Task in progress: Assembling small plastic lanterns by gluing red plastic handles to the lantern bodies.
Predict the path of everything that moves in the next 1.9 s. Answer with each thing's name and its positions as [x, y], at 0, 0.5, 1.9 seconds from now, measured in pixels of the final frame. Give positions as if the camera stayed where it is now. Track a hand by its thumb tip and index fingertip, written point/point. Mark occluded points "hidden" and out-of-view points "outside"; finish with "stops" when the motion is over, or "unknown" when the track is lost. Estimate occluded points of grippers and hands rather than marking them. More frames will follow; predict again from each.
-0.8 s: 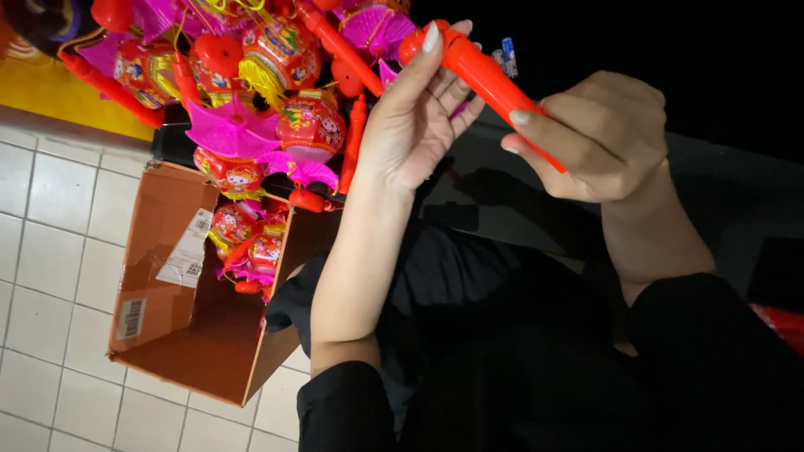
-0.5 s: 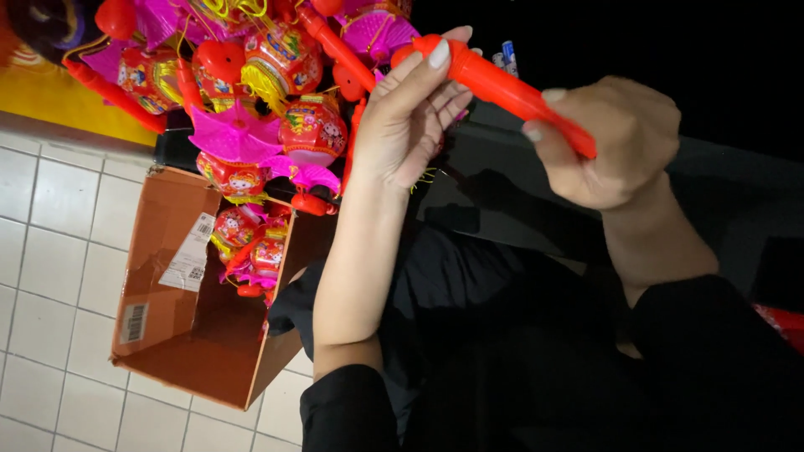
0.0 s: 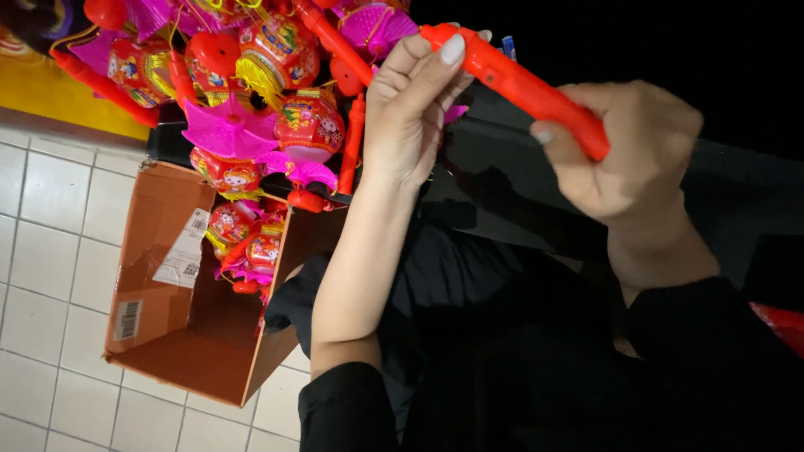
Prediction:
left hand: [454, 53]/[456, 39] [455, 58]/[456, 27] [448, 63]/[446, 19]
right hand: [540, 121]/[569, 93] [553, 125]/[586, 102] [534, 130]/[589, 73]

